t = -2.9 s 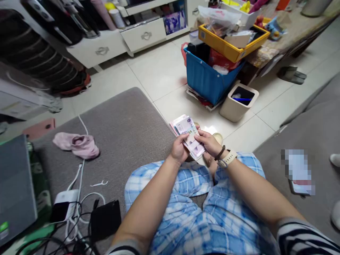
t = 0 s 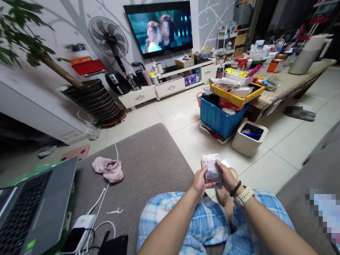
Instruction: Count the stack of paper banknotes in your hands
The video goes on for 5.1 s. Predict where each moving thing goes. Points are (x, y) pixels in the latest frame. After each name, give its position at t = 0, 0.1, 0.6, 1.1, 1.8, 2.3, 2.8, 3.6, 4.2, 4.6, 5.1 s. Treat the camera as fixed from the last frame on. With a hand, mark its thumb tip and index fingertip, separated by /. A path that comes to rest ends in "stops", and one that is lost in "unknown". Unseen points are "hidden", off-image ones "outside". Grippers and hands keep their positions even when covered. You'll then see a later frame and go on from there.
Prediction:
stack of purple banknotes: (211, 170) (215, 177) outside hidden hidden hidden hidden hidden hidden hidden hidden
left hand: (208, 166)/(213, 168) (212, 172)/(216, 176) outside/(237, 254) unknown
right hand: (215, 159)/(210, 166) (219, 164)/(215, 170) (246, 251)/(232, 244) unknown

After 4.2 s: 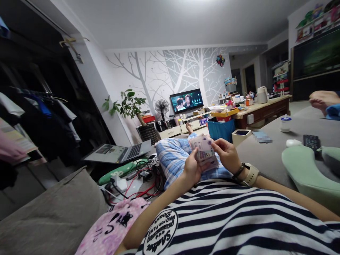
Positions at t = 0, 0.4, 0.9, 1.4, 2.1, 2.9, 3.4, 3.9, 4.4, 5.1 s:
left hand: (197, 149)/(203, 146) (198, 151)/(204, 145) (201, 151)/(206, 147) (204, 152)/(206, 148) (203, 148)/(209, 144) (203, 147)/(209, 144) (202, 148)/(207, 146) (205, 152)/(207, 148) (201, 148)/(208, 145) (203, 150)/(208, 145)

